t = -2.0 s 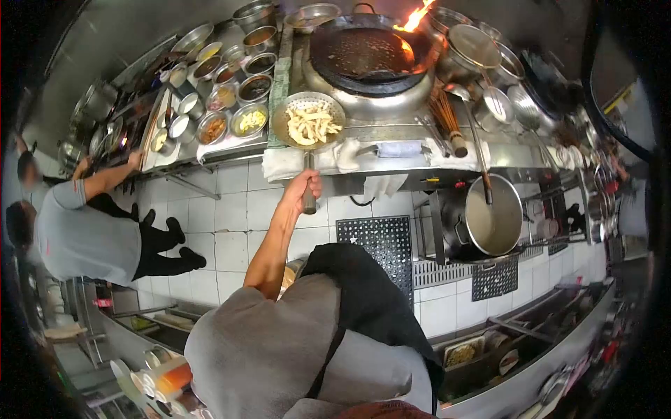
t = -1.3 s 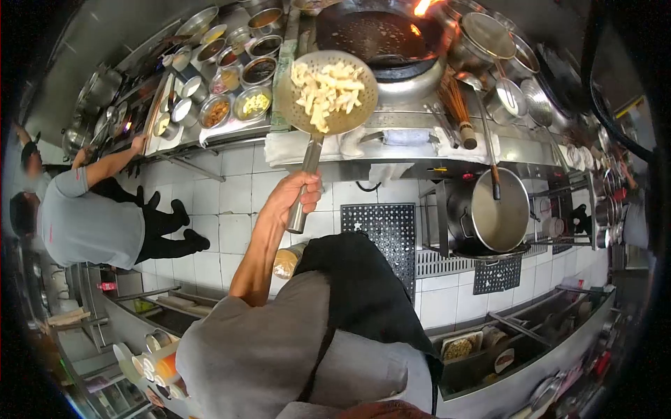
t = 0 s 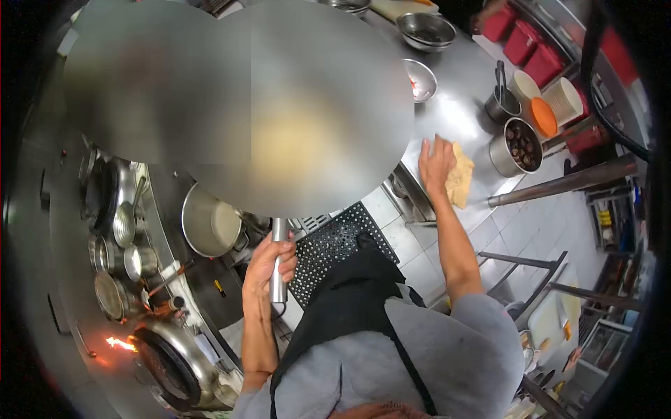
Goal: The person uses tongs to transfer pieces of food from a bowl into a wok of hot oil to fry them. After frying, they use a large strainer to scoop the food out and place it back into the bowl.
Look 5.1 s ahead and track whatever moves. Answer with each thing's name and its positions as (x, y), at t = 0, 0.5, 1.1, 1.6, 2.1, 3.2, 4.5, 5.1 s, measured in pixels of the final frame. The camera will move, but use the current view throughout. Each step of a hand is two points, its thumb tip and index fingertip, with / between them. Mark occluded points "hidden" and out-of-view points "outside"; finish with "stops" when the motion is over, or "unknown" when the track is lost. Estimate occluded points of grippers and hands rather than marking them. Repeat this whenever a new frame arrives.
large perforated metal strainer: (280, 225) (365, 64) (412, 70) (331, 58) (220, 303) (230, 396) stops
small steel bowl: (416, 81) (410, 88) (415, 100) (417, 108) (376, 139) (242, 374) (223, 408) (216, 402)
pale food pieces: (264, 199) (372, 65) (412, 101) (415, 112) (380, 137) (247, 356) (240, 402) (227, 387)
left hand: (287, 244)/(290, 236) (363, 143)/(357, 139) (376, 143)/(366, 130) (343, 160)/(336, 151) (265, 327)/(261, 323) (254, 407)/(256, 403) (254, 413)/(254, 411) (244, 396)/(242, 395)
right hand: (423, 140)/(435, 134) (412, 101)/(407, 97) (416, 117)/(411, 111) (423, 126)/(418, 120) (398, 149)/(392, 146) (250, 349)/(242, 345) (236, 277)/(228, 275) (221, 315)/(218, 310)

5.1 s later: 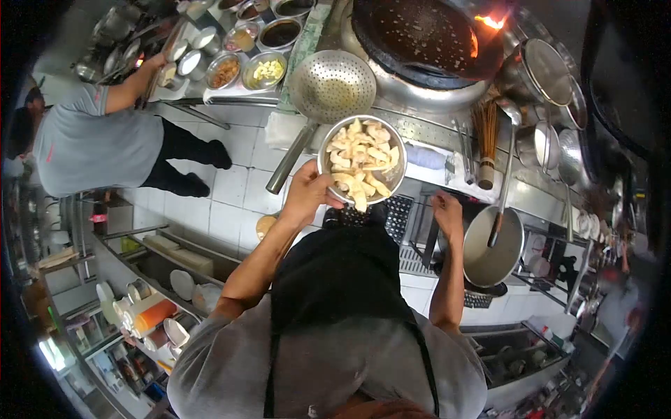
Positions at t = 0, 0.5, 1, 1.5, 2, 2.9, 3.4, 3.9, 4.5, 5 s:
small steel bowl: (362, 159) (364, 182) (356, 179) (359, 173) (352, 171) (346, 177) (350, 189) (346, 184) (346, 202) (371, 228)
pale food pieces: (362, 161) (361, 179) (357, 178) (358, 173) (349, 168) (345, 177) (339, 195) (345, 185) (342, 201) (366, 227)
left hand: (333, 177)/(336, 171) (338, 192)/(345, 185) (331, 188)/(337, 181) (328, 182)/(337, 174) (322, 175)/(330, 166) (318, 187)/(323, 179) (325, 195)/(330, 187) (319, 190)/(324, 183) (322, 208)/(328, 200) (341, 221)/(348, 215)
right hand: (430, 199)/(435, 193) (360, 209)/(391, 157) (382, 188)/(403, 169) (394, 193)/(392, 182) (387, 190)/(386, 177) (385, 193)/(385, 181) (344, 178)/(343, 174) (386, 207)/(385, 194) (341, 218)/(343, 199) (388, 248)/(404, 237)

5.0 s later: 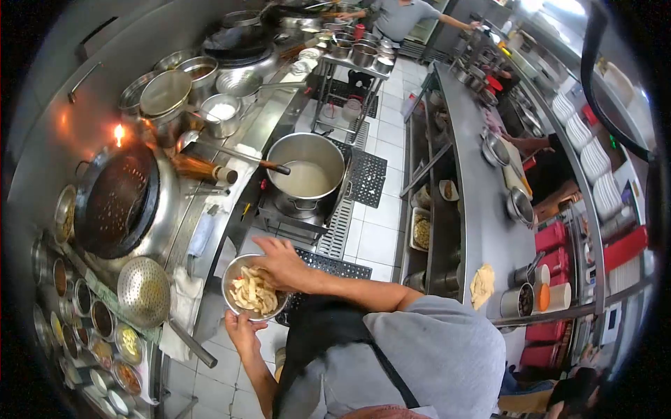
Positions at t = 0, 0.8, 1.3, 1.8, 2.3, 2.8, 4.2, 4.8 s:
small steel bowl: (256, 287) (336, 234) (372, 202) (371, 193) (366, 197) (357, 210) (255, 289) (175, 315)
pale food pieces: (254, 291) (335, 234) (373, 204) (371, 194) (367, 199) (358, 212) (258, 292) (183, 314)
metal tongs: (532, 264) (532, 264) (529, 247) (526, 231) (522, 216) (495, 163) (260, 272) (177, 289)
left hand: (246, 313)/(243, 306) (313, 256)/(310, 248) (349, 218)/(345, 210) (351, 196)/(353, 192) (348, 205)/(348, 200) (345, 226)/(341, 219) (253, 314)/(249, 307) (185, 335)/(181, 331)
right hand: (266, 275)/(255, 260) (364, 221)/(355, 212) (400, 193)/(392, 188) (429, 198)/(427, 189) (533, 206)/(534, 196) (503, 183)/(503, 169) (283, 258)/(269, 253) (196, 274)/(176, 269)

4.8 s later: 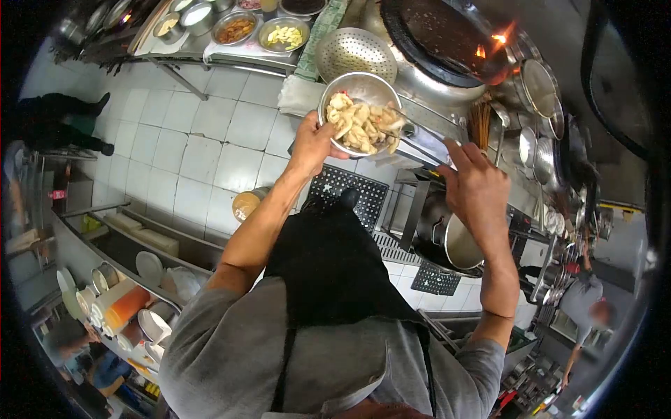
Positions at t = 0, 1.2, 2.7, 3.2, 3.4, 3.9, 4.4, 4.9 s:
small steel bowl: (360, 113) (350, 68) (362, 63) (365, 63) (376, 77) (373, 70) (380, 78) (373, 74)
pale food pieces: (362, 124) (346, 67) (361, 62) (364, 64) (374, 79) (373, 72) (382, 75) (373, 73)
metal tongs: (421, 140) (365, 47) (359, 53) (407, 61) (402, 57) (399, 82) (392, 79) (425, 57)
left hand: (336, 124)/(336, 117) (328, 79)/(329, 71) (343, 75)/(344, 67) (345, 77)/(346, 70) (350, 84)/(353, 77) (350, 81)/(354, 74) (358, 87)/(364, 80) (354, 82)/(356, 76)
right hand: (443, 171)/(450, 149) (398, 76)/(401, 70) (393, 90)/(392, 87) (412, 89)/(420, 85) (413, 82)/(420, 78) (410, 118)/(416, 112) (397, 112)/(398, 112) (428, 91)/(438, 93)

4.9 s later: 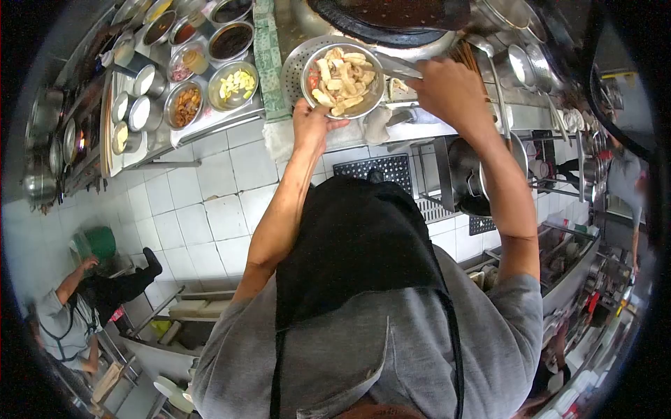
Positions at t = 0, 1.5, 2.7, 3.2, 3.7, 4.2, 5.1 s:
small steel bowl: (343, 82) (345, 68) (309, 79) (305, 76) (328, 82) (359, 91) (330, 75)
pale food pieces: (342, 81) (346, 72) (305, 80) (300, 77) (324, 82) (357, 93) (328, 78)
metal tongs: (398, 68) (382, 84) (421, 76) (408, 81) (412, 60) (362, 55) (385, 89)
left hand: (329, 101)/(327, 92) (326, 91)/(325, 82) (296, 100)/(293, 96) (292, 101)/(288, 97) (306, 99)/(300, 101) (328, 102)/(327, 99) (308, 94)/(305, 89)
right hand: (410, 81)/(420, 75) (407, 92)/(408, 92) (442, 90)/(445, 87) (423, 91)/(435, 88) (438, 80)/(441, 69) (395, 61)/(402, 48) (408, 96)/(404, 79)

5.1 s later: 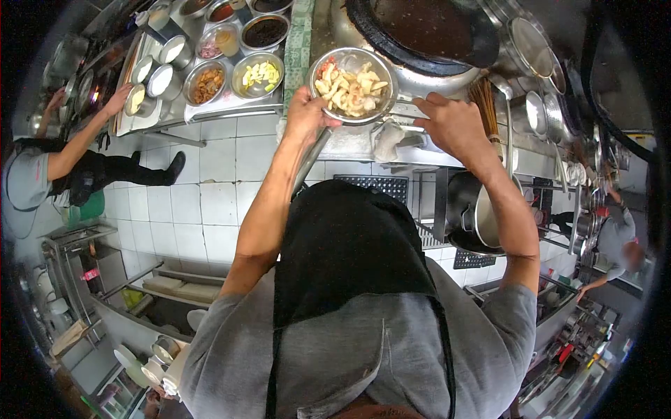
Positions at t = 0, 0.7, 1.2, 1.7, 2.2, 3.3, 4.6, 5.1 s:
small steel bowl: (353, 86) (368, 97) (349, 85) (361, 86) (356, 89) (351, 78) (368, 81) (373, 91)
pale food pieces: (351, 88) (367, 106) (351, 87) (353, 82) (351, 89) (356, 80) (365, 84) (372, 99)
metal tongs: (404, 110) (371, 88) (415, 102) (390, 100) (416, 94) (420, 89) (394, 74) (383, 74)
left hand: (329, 99)/(327, 94) (344, 111)/(342, 106) (326, 104)/(324, 96) (339, 104)/(339, 94) (335, 106)/(335, 98) (330, 98)/(329, 91) (341, 99)/(339, 94) (346, 105)/(342, 101)
right hand: (424, 121)/(424, 104) (393, 96)/(401, 86) (435, 116)/(439, 102) (405, 117)/(413, 109) (433, 107)/(438, 90) (451, 109)/(450, 87) (413, 85)/(419, 78) (408, 83)/(412, 69)

